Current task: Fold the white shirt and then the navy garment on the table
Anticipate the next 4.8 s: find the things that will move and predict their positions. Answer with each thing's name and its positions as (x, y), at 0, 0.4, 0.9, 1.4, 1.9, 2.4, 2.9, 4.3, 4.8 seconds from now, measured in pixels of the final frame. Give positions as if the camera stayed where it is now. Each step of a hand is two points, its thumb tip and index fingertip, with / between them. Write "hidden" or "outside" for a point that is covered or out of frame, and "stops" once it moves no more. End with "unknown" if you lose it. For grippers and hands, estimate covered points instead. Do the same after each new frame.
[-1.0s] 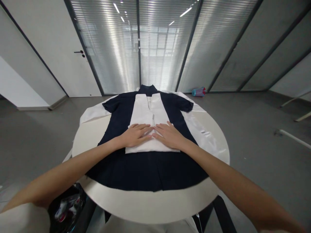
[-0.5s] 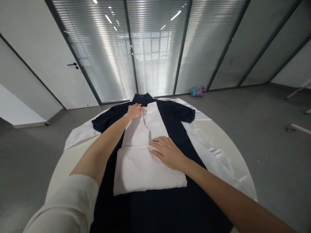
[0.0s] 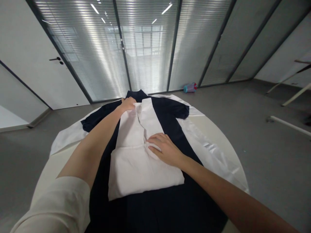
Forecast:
folded white shirt: (142, 146) (141, 148) (141, 155) (143, 155) (143, 153) (144, 154) (143, 155) (143, 169) (144, 172)
left hand: (134, 107)/(136, 104) (132, 105)/(135, 102) (133, 134)/(137, 133) (133, 127)/(131, 125) (124, 115)/(125, 115) (127, 129)/(127, 118) (131, 124)/(131, 117) (118, 170)/(119, 148) (101, 171)/(118, 169)
right hand: (150, 147)/(146, 143) (154, 107)/(148, 94) (157, 132)/(154, 132) (153, 138)/(153, 132) (148, 137)/(152, 133) (154, 137)/(153, 133) (146, 127)/(146, 126) (169, 161)/(157, 141) (176, 156)/(160, 155)

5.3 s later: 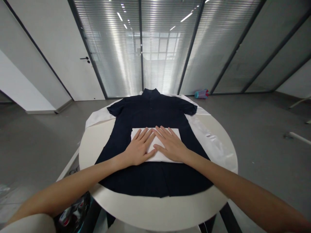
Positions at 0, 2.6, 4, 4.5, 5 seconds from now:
folded white shirt: (156, 144) (224, 129) (219, 126) stops
navy short-sleeved garment: (153, 123) (153, 123) (142, 140) (142, 137) (143, 137)
left hand: (156, 150)/(157, 134) (166, 120)/(163, 115) unknown
right hand: (153, 145)/(152, 130) (212, 121)/(215, 116) (182, 110)/(187, 106) (157, 102)/(156, 93) (152, 115)/(152, 112)

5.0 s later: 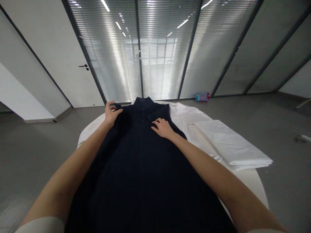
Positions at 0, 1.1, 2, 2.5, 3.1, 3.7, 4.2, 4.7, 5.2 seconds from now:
navy short-sleeved garment: (142, 155) (145, 151) (144, 150) (144, 150) (144, 148) (145, 148) (144, 154) stops
left hand: (122, 111)/(114, 102) (133, 123)/(132, 119) (133, 123)/(132, 119) (136, 111)/(136, 109) (140, 103)/(139, 98) (153, 112)/(153, 110) (149, 110)/(149, 105) (143, 133)/(142, 137) (144, 135)/(141, 138)

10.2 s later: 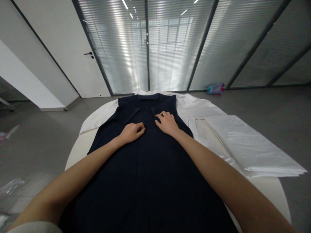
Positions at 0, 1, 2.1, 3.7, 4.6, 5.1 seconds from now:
navy short-sleeved garment: (145, 150) (145, 150) (145, 150) (133, 157) (135, 154) (133, 152)
left hand: (145, 129)/(142, 132) (143, 127)/(145, 121) (172, 158)/(175, 158) (144, 227)/(140, 225) (49, 136)/(59, 143) (111, 106)/(108, 107)
right hand: (156, 120)/(156, 116) (156, 120)/(156, 116) (159, 114)/(157, 112) (150, 101)/(153, 98) (60, 217)/(52, 217) (53, 225)/(69, 222)

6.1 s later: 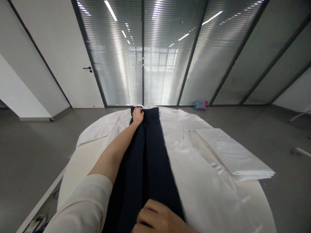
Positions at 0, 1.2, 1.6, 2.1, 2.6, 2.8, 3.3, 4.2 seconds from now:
navy short-sleeved garment: (145, 159) (144, 180) (144, 180) (146, 151) (145, 148) (145, 147) (144, 148) (148, 178)
left hand: (141, 113)/(142, 110) outside outside (125, 148)/(118, 158) (123, 162)/(121, 146) (121, 164)/(121, 148) (131, 192)/(138, 175) (131, 138)/(138, 135)
right hand: outside (192, 229)/(167, 224) outside (168, 144)/(168, 150) (166, 155)/(166, 139) (166, 153)/(165, 140) (159, 188)/(155, 175) (161, 142)/(159, 142)

